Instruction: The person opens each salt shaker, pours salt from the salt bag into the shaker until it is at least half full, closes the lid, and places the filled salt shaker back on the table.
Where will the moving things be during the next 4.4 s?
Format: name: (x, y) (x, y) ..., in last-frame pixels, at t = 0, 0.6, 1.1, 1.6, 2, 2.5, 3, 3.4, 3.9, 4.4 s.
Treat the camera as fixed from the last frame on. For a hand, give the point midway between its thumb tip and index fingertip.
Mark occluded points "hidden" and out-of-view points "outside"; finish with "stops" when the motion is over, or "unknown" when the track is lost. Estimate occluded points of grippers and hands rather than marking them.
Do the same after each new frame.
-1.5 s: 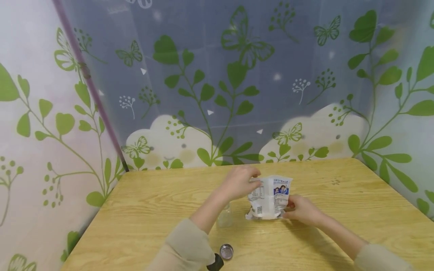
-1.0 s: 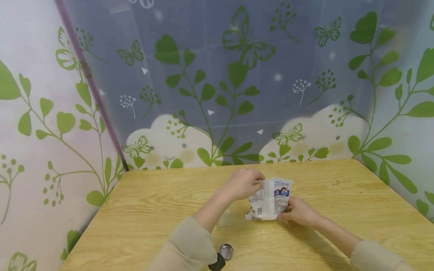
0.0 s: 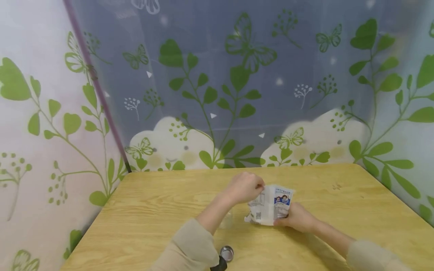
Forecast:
white plastic salt bag: (269, 205) (267, 205) (266, 197) (262, 195) (258, 196) (256, 196) (255, 194) (254, 194) stops
left hand: (261, 185) (257, 183) (250, 179) (240, 180) (234, 184) (231, 186) (229, 187) (227, 187) stops
right hand: (269, 209) (270, 208) (275, 198) (273, 196) (270, 195) (269, 193) (268, 190) (266, 190) (266, 188) (265, 186)

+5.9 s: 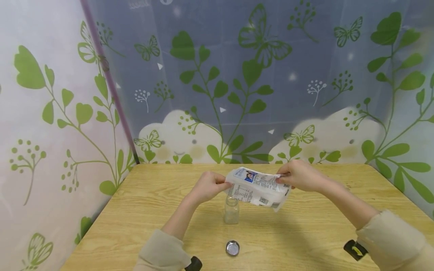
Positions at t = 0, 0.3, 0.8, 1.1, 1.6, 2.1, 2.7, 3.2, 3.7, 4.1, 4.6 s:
right hand: (273, 179) (273, 179) (272, 178) (272, 178) (272, 177) (271, 176) (270, 175) (268, 174) (267, 173) stops

